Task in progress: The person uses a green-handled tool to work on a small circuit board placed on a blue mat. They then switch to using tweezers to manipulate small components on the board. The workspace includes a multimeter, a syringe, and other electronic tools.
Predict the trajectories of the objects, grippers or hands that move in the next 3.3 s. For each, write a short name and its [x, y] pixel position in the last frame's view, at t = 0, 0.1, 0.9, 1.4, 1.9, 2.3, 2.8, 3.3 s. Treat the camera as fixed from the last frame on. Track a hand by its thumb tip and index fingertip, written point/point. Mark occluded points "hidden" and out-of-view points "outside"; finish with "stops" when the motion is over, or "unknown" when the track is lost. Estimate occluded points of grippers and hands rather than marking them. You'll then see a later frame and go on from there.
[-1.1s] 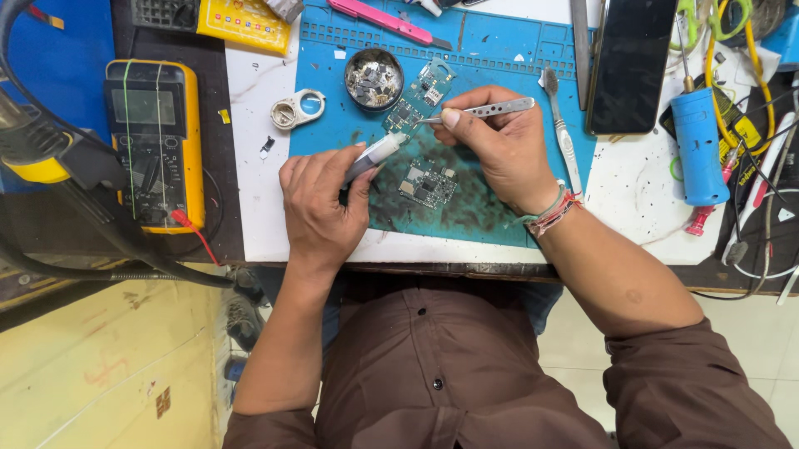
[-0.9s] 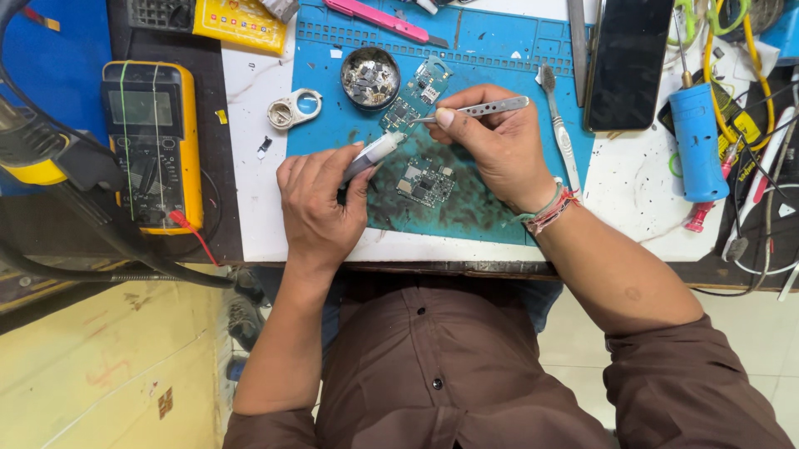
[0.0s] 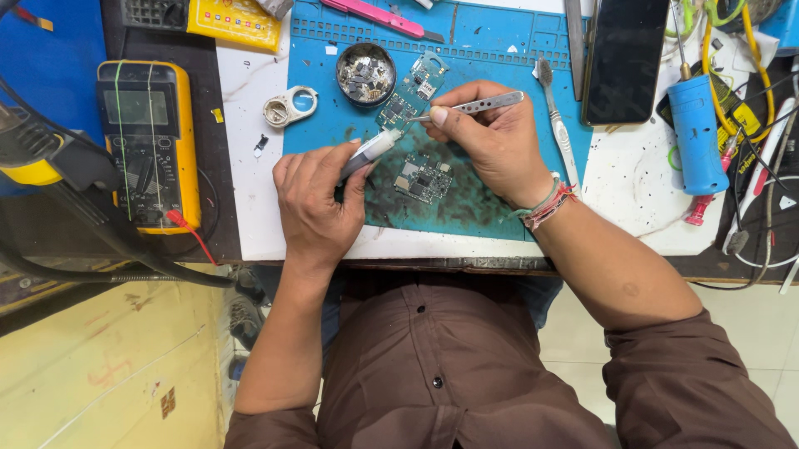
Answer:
clear plastic syringe: [356, 161] [355, 160] [328, 156] stops
metal tweezers: [469, 107] [469, 108] [492, 126] [496, 157] [490, 160] [490, 159] [497, 152] [483, 153]
left hand: [368, 166]/[354, 145] [368, 166]/[354, 145] [399, 197]/[379, 170] [418, 211]/[410, 189] [417, 209]/[410, 188] [416, 207]/[410, 188] [421, 211]/[412, 160] [426, 213]/[409, 161]
right hand: [439, 112]/[435, 109] [439, 114]/[435, 111] [460, 142]/[459, 135] [464, 166]/[469, 161] [463, 166]/[465, 161] [463, 165]/[465, 160] [466, 155]/[469, 151] [460, 149]/[461, 132]

